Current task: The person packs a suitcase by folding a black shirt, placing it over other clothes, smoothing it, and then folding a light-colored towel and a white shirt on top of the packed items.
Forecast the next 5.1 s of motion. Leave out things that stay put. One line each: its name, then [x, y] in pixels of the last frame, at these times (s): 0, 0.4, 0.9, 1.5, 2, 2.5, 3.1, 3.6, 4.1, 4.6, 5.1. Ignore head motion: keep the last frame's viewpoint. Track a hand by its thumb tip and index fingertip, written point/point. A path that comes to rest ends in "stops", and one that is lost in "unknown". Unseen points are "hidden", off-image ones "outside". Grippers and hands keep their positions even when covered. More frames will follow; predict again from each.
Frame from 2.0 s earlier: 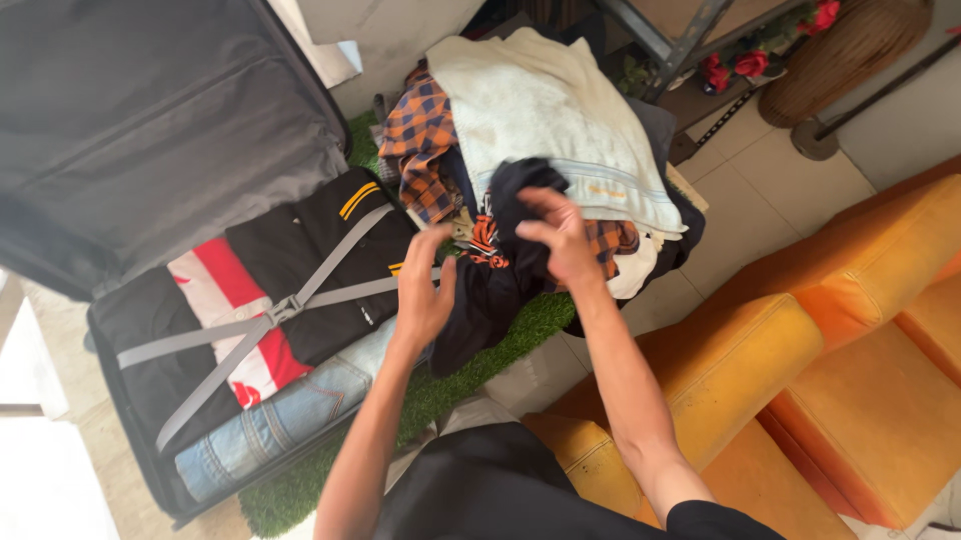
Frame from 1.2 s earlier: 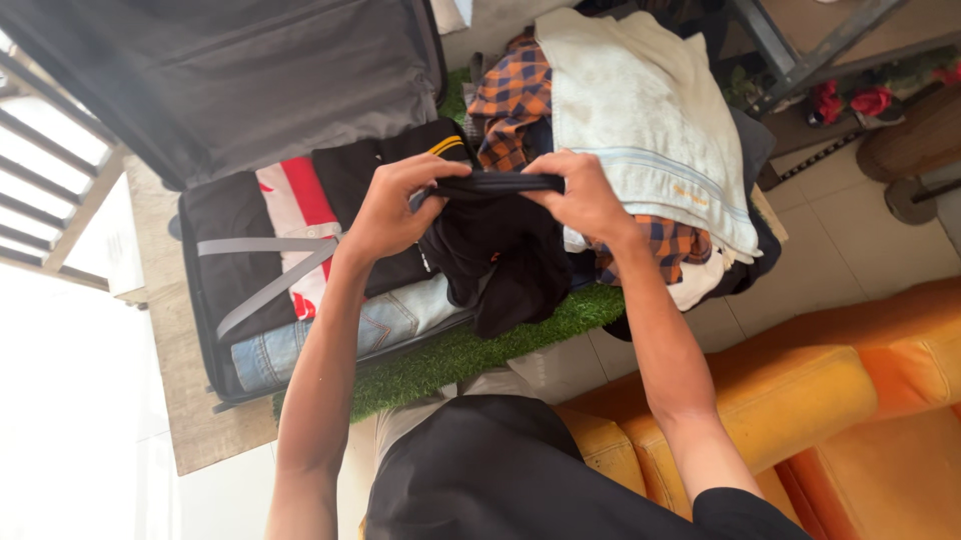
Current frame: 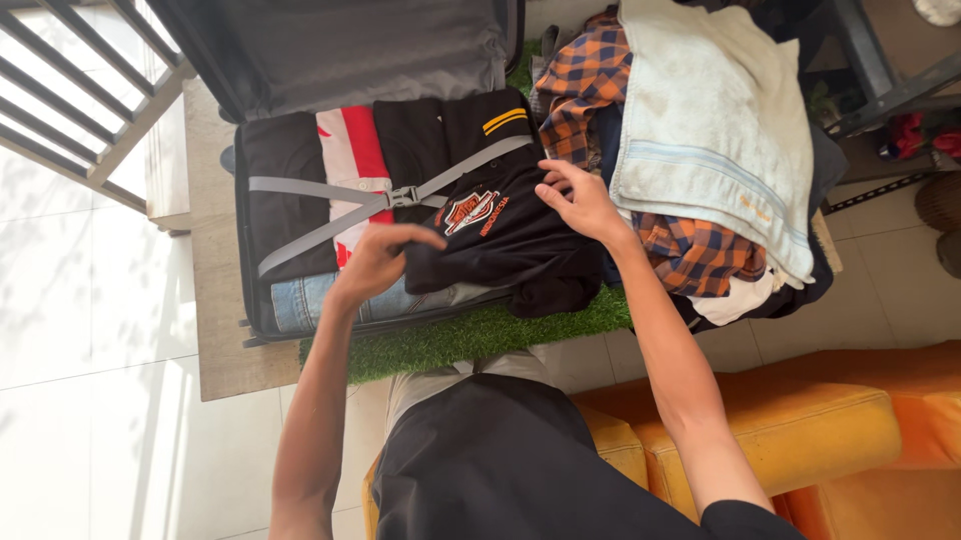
black Harley-Davidson T-shirt: [508, 240] [497, 253] [497, 262] [455, 239] [402, 216] [416, 244] [424, 258] [406, 255] [384, 250] [384, 250] [392, 260]
left hand: [415, 247]/[436, 239] [400, 304]/[427, 262] [492, 222]/[491, 196] [292, 97]/[302, 98] [184, 153]/[179, 149] [320, 278]/[306, 264] [414, 257]/[374, 187] [320, 228]/[309, 209] [195, 260]/[199, 224] [212, 254]/[197, 239] [229, 283]/[232, 254]
right hand: [536, 190]/[531, 170] [514, 192]/[539, 167] [527, 257]/[529, 233] [529, 236]/[532, 206] [551, 138]/[562, 135] [494, 236]/[502, 228] [399, 207]/[391, 190] [470, 227]/[468, 205] [523, 195]/[546, 187] [554, 160]/[550, 155] [556, 195]/[542, 185]

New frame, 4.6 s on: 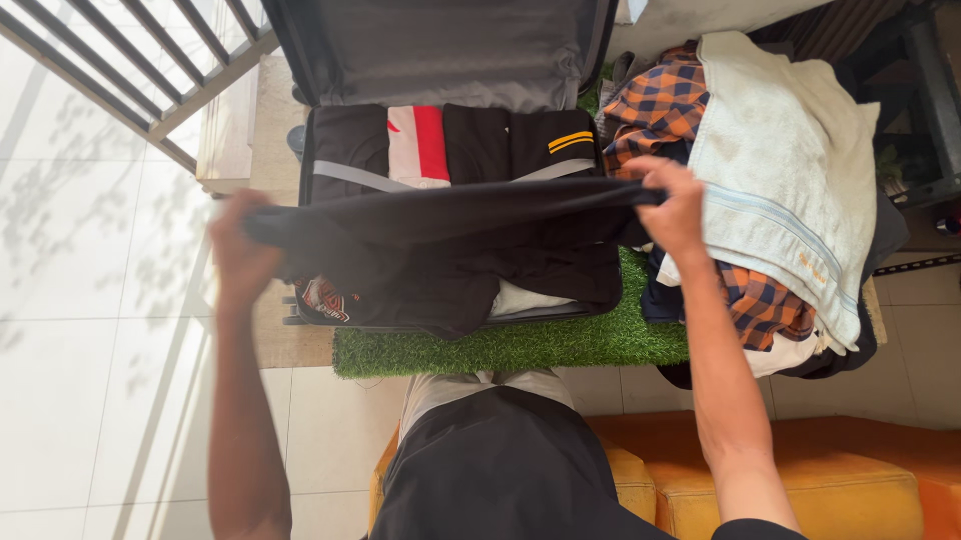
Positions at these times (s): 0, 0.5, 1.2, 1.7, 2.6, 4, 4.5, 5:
black Harley-Davidson T-shirt: [451, 247] [452, 258] [454, 226] [456, 185] [467, 133] [450, 153] [450, 157] [459, 165]
left hand: [286, 225]/[276, 208] [293, 255]/[301, 227] [317, 195]/[307, 162] [305, 91]/[280, 99] [310, 22]/[271, 9] [269, 186]/[249, 188] [305, 234]/[296, 235] [318, 228]/[322, 226]
right hand: [632, 186]/[630, 180] [621, 219]/[610, 207] [624, 166]/[622, 159] [656, 107]/[657, 108] [667, 23]/[661, 31] [594, 205]/[605, 182] [609, 208]/[621, 198] [645, 258]/[644, 245]

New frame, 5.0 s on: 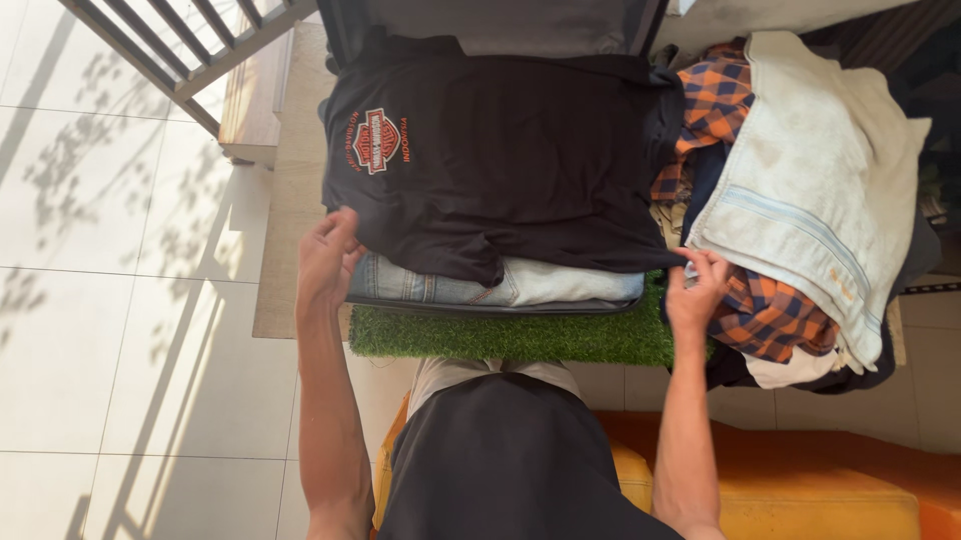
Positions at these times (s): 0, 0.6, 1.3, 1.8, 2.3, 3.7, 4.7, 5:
black Harley-Davidson T-shirt: [495, 158] [503, 166] [507, 168] [513, 172] [505, 173] [510, 154] [501, 136] [496, 133]
left hand: [351, 213]/[353, 210] [293, 194]/[291, 176] [331, 258]/[321, 235] [293, 250]/[278, 220] [355, 291]/[354, 281] [302, 211]/[314, 209] [335, 133]/[333, 131] [346, 157]/[311, 142]
right hand: [675, 264]/[675, 251] [717, 238]/[729, 225] [686, 268]/[675, 265] [728, 284]/[726, 278] [694, 286]/[685, 284] [758, 229]/[747, 238] [693, 175]/[679, 181] [679, 219]/[667, 226]

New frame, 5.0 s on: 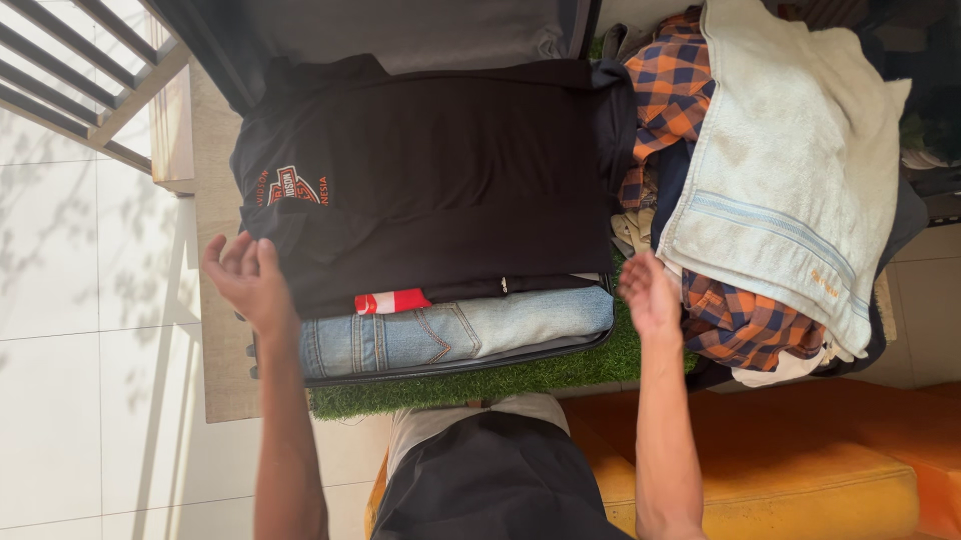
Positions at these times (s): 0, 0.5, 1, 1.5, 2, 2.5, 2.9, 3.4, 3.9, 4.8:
black Harley-Davidson T-shirt: [435, 183] [442, 181] [454, 177] [457, 176] [461, 184] [451, 188] [455, 176] [444, 184] [447, 188] [432, 191]
left hand: [265, 244]/[221, 233] [522, 234]/[517, 219] [651, 245]/[664, 212] [683, 249]/[675, 229] [643, 180]/[657, 181] [672, 176]/[671, 178] [633, 199]/[642, 171] [276, 267]/[263, 233] [245, 233]/[241, 241] [241, 220]/[224, 203]
right hand: [649, 248]/[638, 254] [643, 245]/[636, 247] [683, 241]/[671, 224] [665, 233]/[645, 213] [690, 215]/[669, 193] [681, 235]/[658, 203] [693, 216]/[659, 197] [623, 230]/[643, 202] [505, 225]/[502, 223] [353, 222]/[365, 236]

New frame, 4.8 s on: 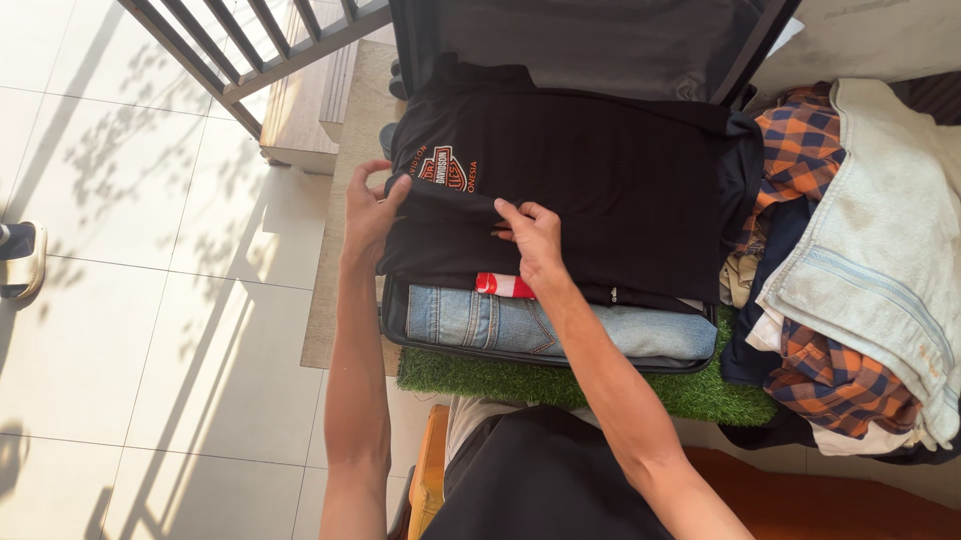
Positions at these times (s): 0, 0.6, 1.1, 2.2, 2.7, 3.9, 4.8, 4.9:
black Harley-Davidson T-shirt: [563, 192] [565, 195] [561, 202] [544, 205] [550, 204] [575, 188] [569, 189] [568, 193]
left hand: [407, 181]/[391, 163] [403, 221]/[395, 184] [371, 262]/[389, 271] [358, 262]/[349, 230] [368, 275]/[340, 231] [432, 195]/[431, 179] [453, 69]/[453, 55] [470, 82]/[463, 58]
right hand: [499, 204]/[504, 219] [497, 235]/[506, 208] [453, 221]/[462, 183] [428, 250]/[432, 208] [429, 250]/[433, 208] [728, 241]/[730, 223] [758, 132]/[752, 93] [743, 138]/[739, 98]

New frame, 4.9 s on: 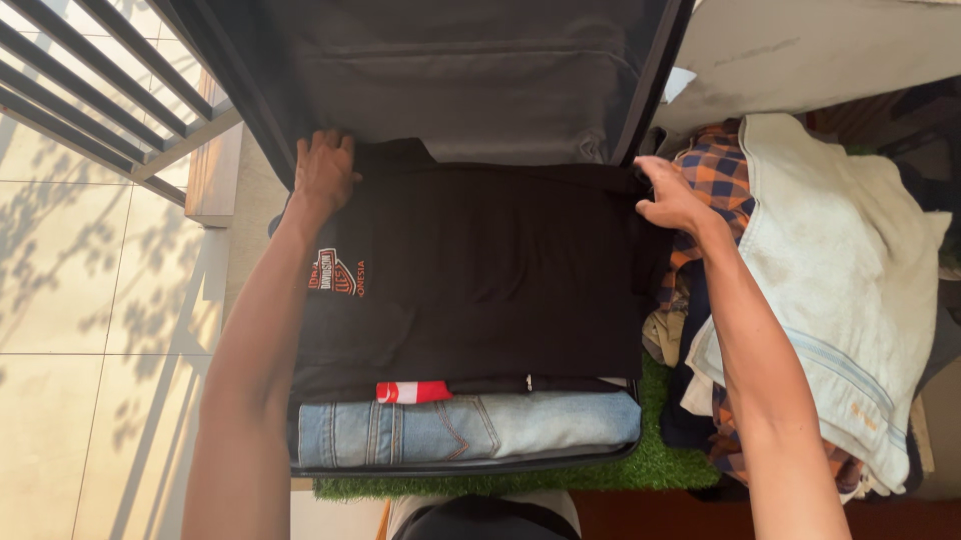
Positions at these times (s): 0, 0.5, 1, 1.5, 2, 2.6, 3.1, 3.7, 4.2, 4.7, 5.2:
black Harley-Davidson T-shirt: [473, 273] [469, 278] [463, 272] [464, 277] [460, 315] [462, 326] [462, 322] [471, 321] [462, 311] [474, 312] [475, 304]
left hand: [354, 169]/[343, 147] [348, 155]/[344, 138] [329, 136]/[324, 110] [319, 149]/[315, 119] [299, 241]/[303, 213] [359, 345]/[343, 288] [391, 316]/[407, 302] [427, 343]/[406, 331] [476, 314]/[453, 253] [550, 329]/[550, 283] [679, 415]/[690, 350]
right hand: [643, 201]/[633, 160] [638, 195]/[648, 179] [657, 185]/[673, 175] [664, 183]/[686, 181] [678, 255]/[698, 256] [621, 317]/[623, 294] [618, 312]/[620, 302] [650, 314]/[646, 297] [669, 244]/[674, 243] [687, 346]/[658, 361] [676, 358]/[658, 351]

